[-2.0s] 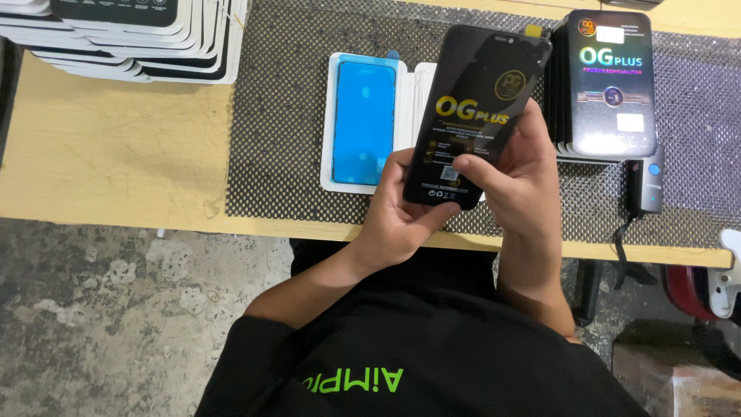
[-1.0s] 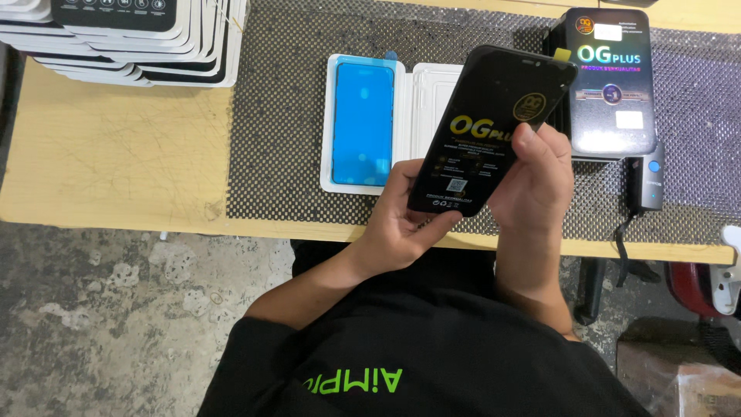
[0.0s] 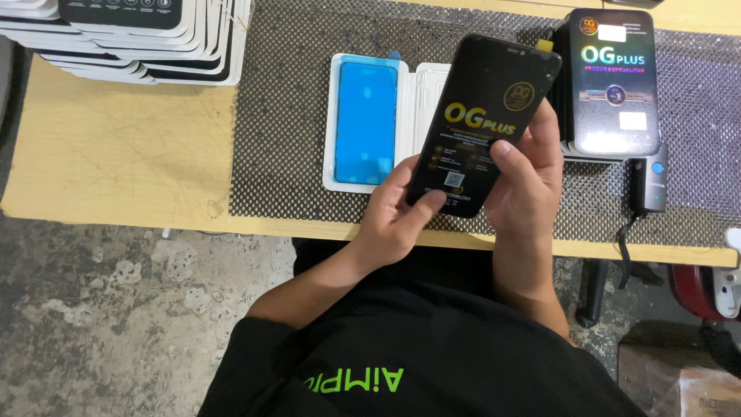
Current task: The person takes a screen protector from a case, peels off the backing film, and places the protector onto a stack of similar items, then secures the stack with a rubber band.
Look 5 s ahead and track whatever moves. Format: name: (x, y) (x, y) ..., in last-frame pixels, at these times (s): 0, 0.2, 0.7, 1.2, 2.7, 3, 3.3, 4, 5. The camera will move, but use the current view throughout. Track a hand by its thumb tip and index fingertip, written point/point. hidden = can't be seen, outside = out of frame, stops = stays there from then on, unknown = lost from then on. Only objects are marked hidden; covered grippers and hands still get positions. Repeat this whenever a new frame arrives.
black OG Plus phone screen: (482, 125) (484, 124) (487, 124) (471, 147) (447, 176) (466, 158) (487, 128) (474, 127) (427, 116)
left hand: (443, 193)/(445, 156) (439, 175)/(455, 148) (403, 166)/(444, 154) (437, 164)/(440, 103) (395, 108)/(443, 111) (425, 141)/(428, 82) (467, 184)/(468, 132) (477, 173)/(469, 134) (397, 160)/(414, 95)
right hand: (502, 145)/(527, 85) (502, 146)/(533, 86) (507, 145)/(539, 85) (496, 163)/(512, 104) (472, 182)/(467, 137) (492, 173)/(509, 118) (500, 153)/(536, 94) (520, 98)/(508, 86) (526, 130)/(495, 132)

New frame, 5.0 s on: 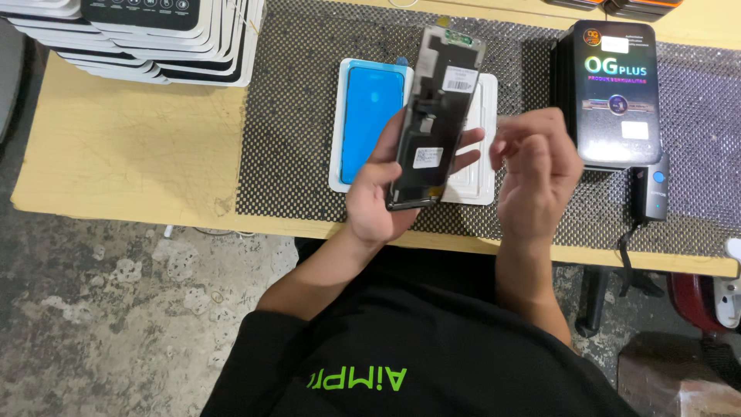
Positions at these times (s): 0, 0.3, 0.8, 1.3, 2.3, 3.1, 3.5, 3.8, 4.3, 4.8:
black OG Plus phone screen: (435, 119) (444, 115) (463, 156) (452, 169) stops
left hand: (405, 161)/(423, 99) (403, 154)/(432, 98) (419, 177)/(448, 129) (432, 166)/(444, 153) (425, 158)/(441, 158) (423, 166)/(439, 153) (426, 164)/(443, 153) (431, 161)/(447, 158) (411, 161)/(446, 155) (426, 164)/(444, 165)
right hand: (532, 135)/(501, 137) (546, 148)/(493, 165) (475, 167)/(479, 136) (458, 187)/(476, 143) (458, 185)/(474, 145) (460, 184)/(476, 142) (465, 179)/(475, 143) stops

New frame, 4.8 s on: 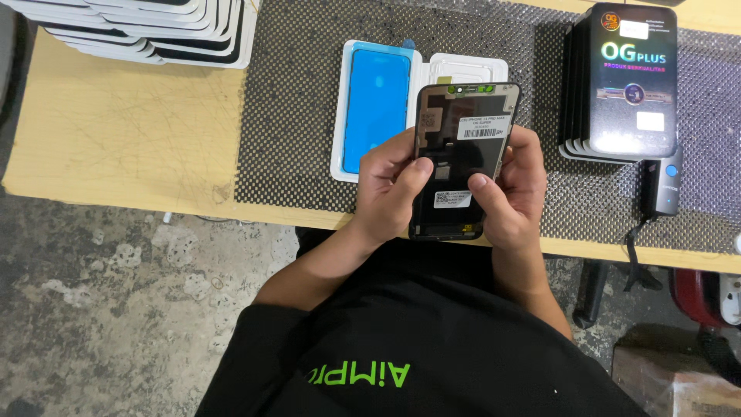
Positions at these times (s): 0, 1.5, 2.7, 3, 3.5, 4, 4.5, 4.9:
left hand: (434, 156)/(454, 158) (444, 153)/(422, 102) (432, 145)/(414, 92) (430, 147)/(419, 97) (422, 157)/(426, 108) (414, 157)/(425, 107) (439, 154)/(427, 101) (440, 152)/(426, 105)
right hand: (476, 175)/(488, 134) (468, 174)/(487, 135) (484, 173)/(502, 131) (481, 174)/(500, 131) (493, 170)/(503, 132) (492, 172)/(507, 130) (488, 173)/(505, 129) (484, 175)/(500, 133)

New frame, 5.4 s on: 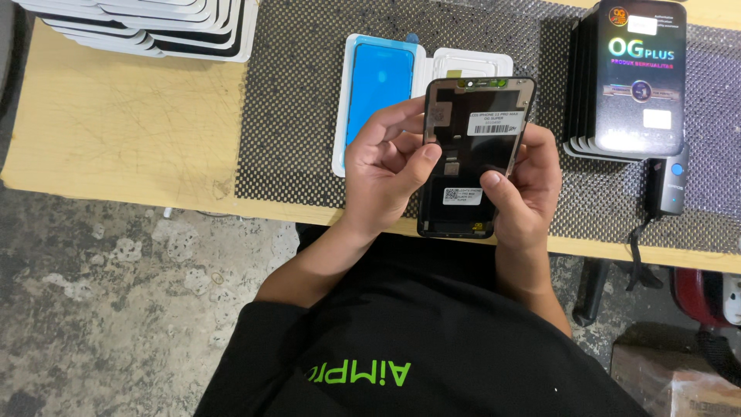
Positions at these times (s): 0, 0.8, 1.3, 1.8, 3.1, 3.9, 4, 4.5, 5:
black OG Plus phone screen: (472, 158) (464, 95) (490, 83) (487, 81) (495, 87) (490, 88) (492, 88) (465, 123) (456, 150)
left hand: (441, 146)/(429, 100) (431, 141)/(414, 76) (444, 172)/(440, 79) (434, 171)/(431, 76) (427, 155)/(435, 99) (424, 156)/(433, 96) (426, 161)/(435, 100) (414, 147)/(437, 102) (416, 148)/(448, 114)
right hand: (487, 172)/(505, 128) (475, 187)/(522, 84) (467, 168)/(542, 81) (489, 182)/(540, 92) (506, 166)/(539, 101) (508, 163)/(536, 103) (508, 163)/(537, 100) (509, 173)/(504, 127) (501, 156)/(490, 144)

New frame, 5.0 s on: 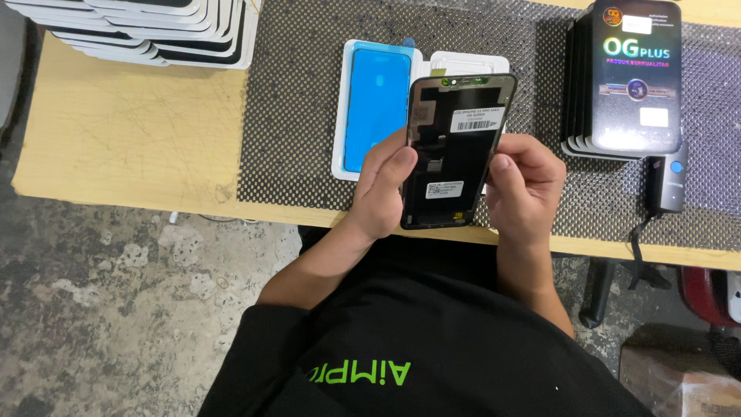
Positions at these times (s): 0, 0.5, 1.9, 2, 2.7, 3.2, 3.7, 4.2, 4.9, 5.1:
black OG Plus phone screen: (454, 152) (445, 158) (446, 159) (449, 158) (451, 155) (450, 153) (447, 153) (444, 151) (436, 147) (436, 145)
small handheld barcode scanner: (669, 180) (669, 180) (670, 180) (672, 184) (622, 269) (599, 257) (615, 221) (580, 192) (552, 186) (550, 180)
left hand: (413, 150)/(444, 116) (405, 141)/(440, 123) (414, 128)/(479, 135) (417, 128)/(481, 137) (416, 127)/(483, 124) (416, 127)/(479, 119) (411, 125)/(474, 126) (409, 124)/(472, 123) (399, 132)/(449, 114) (402, 132)/(445, 110)
right hand: (498, 157)/(487, 145) (488, 161)/(514, 107) (640, 183)/(689, 158) (661, 193)/(687, 164) (586, 271)/(649, 269) (568, 246)/(641, 263) (582, 227)/(668, 224) (574, 203)/(571, 176) (519, 200)/(562, 159) (504, 220)/(530, 175)

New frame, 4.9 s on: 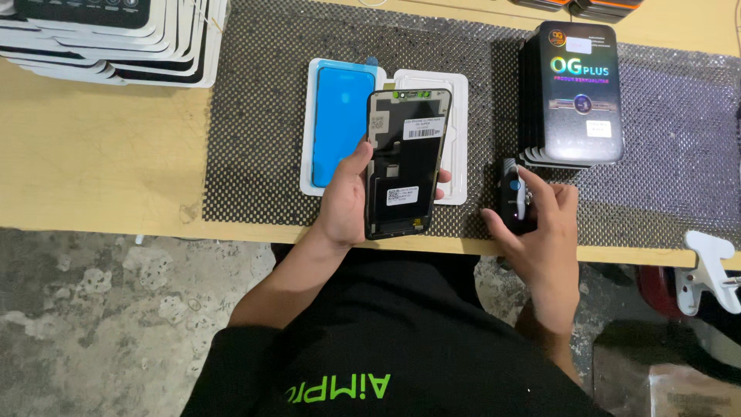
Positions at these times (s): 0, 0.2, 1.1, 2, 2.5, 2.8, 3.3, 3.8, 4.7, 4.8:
black OG Plus phone screen: (406, 163) (407, 161) (450, 118) (427, 122) (429, 127) (429, 128) (431, 126) (431, 125) (432, 132) (434, 132)
white clamshell tray with blue film: (369, 130) (369, 130) (369, 130) (384, 124) (385, 125) (385, 125) (386, 120) stops
left hand: (369, 150)/(417, 132) (373, 150)/(413, 128) (451, 187)/(448, 130) (399, 148)/(413, 113) (399, 154)/(415, 119) (399, 154)/(414, 119) (400, 149)/(411, 116) (402, 149)/(411, 116) (410, 150)/(416, 129) (415, 160)/(422, 139)
right hand: (489, 211)/(525, 171) (475, 231)/(497, 187) (413, 194)/(459, 132) (425, 196)/(465, 136) (422, 198)/(463, 137) (423, 197)/(463, 138) (424, 195)/(460, 138) (423, 195)/(459, 138) (424, 191)/(434, 159) (424, 192)/(435, 159)

